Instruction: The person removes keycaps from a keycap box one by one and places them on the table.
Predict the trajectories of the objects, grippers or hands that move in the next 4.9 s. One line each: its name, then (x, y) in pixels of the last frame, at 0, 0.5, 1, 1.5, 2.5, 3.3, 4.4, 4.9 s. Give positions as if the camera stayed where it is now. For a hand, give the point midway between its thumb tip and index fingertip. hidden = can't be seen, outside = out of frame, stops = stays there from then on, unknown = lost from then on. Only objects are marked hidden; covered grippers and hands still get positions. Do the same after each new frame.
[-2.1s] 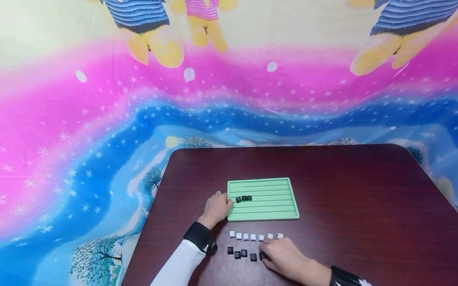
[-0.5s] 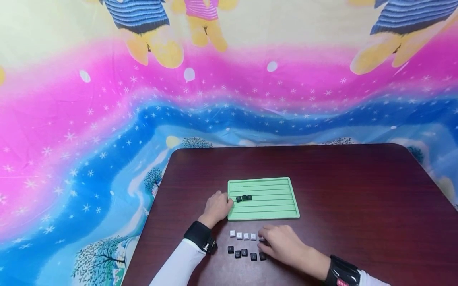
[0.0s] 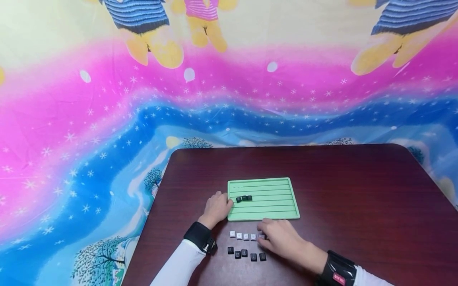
right hand: (261, 236) (259, 228) (257, 220) (255, 214) (256, 201) (252, 198) stops

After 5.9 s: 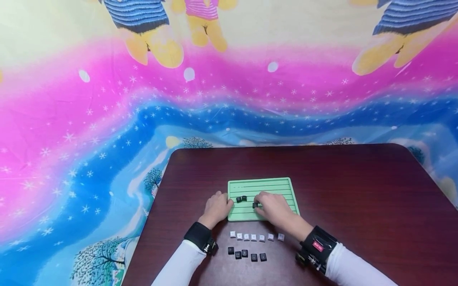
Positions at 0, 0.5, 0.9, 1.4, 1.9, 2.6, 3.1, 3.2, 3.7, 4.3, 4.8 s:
black keycap: (255, 205) (258, 207) (260, 209) (262, 212) (264, 216) (267, 224) (269, 229) (269, 231) (270, 240) (271, 251) (271, 253)
right hand: (257, 207) (260, 209) (263, 211) (264, 213) (267, 218) (270, 225) (271, 230) (272, 231) (274, 241) (276, 254) (277, 256)

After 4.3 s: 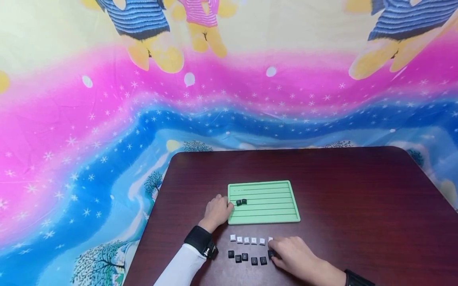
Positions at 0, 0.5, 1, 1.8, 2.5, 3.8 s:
right hand: (276, 257) (277, 259) (276, 261) (276, 263) (270, 252) (257, 229)

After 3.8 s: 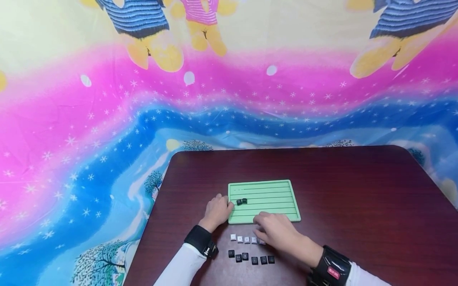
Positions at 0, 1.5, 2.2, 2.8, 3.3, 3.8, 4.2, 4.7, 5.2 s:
right hand: (257, 229) (250, 209) (250, 201) (247, 203) (250, 204) (252, 203) (253, 204) (253, 207) (254, 209)

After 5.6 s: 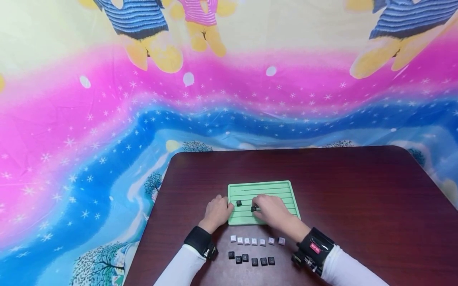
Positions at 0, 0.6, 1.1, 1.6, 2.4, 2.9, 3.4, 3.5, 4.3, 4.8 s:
black keycap: (254, 209) (256, 212) (259, 215) (261, 217) (266, 223) (269, 228) (272, 233) (272, 235) (277, 248) (281, 255)
right hand: (256, 211) (259, 215) (262, 217) (264, 219) (269, 225) (273, 231) (276, 234) (276, 236) (283, 251) (286, 257)

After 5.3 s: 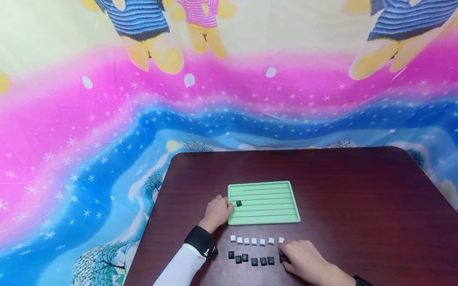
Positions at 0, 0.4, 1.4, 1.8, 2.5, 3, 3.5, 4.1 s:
right hand: (290, 262) (290, 262) (284, 253) (282, 242) (273, 228) (271, 221) (267, 218) (263, 214)

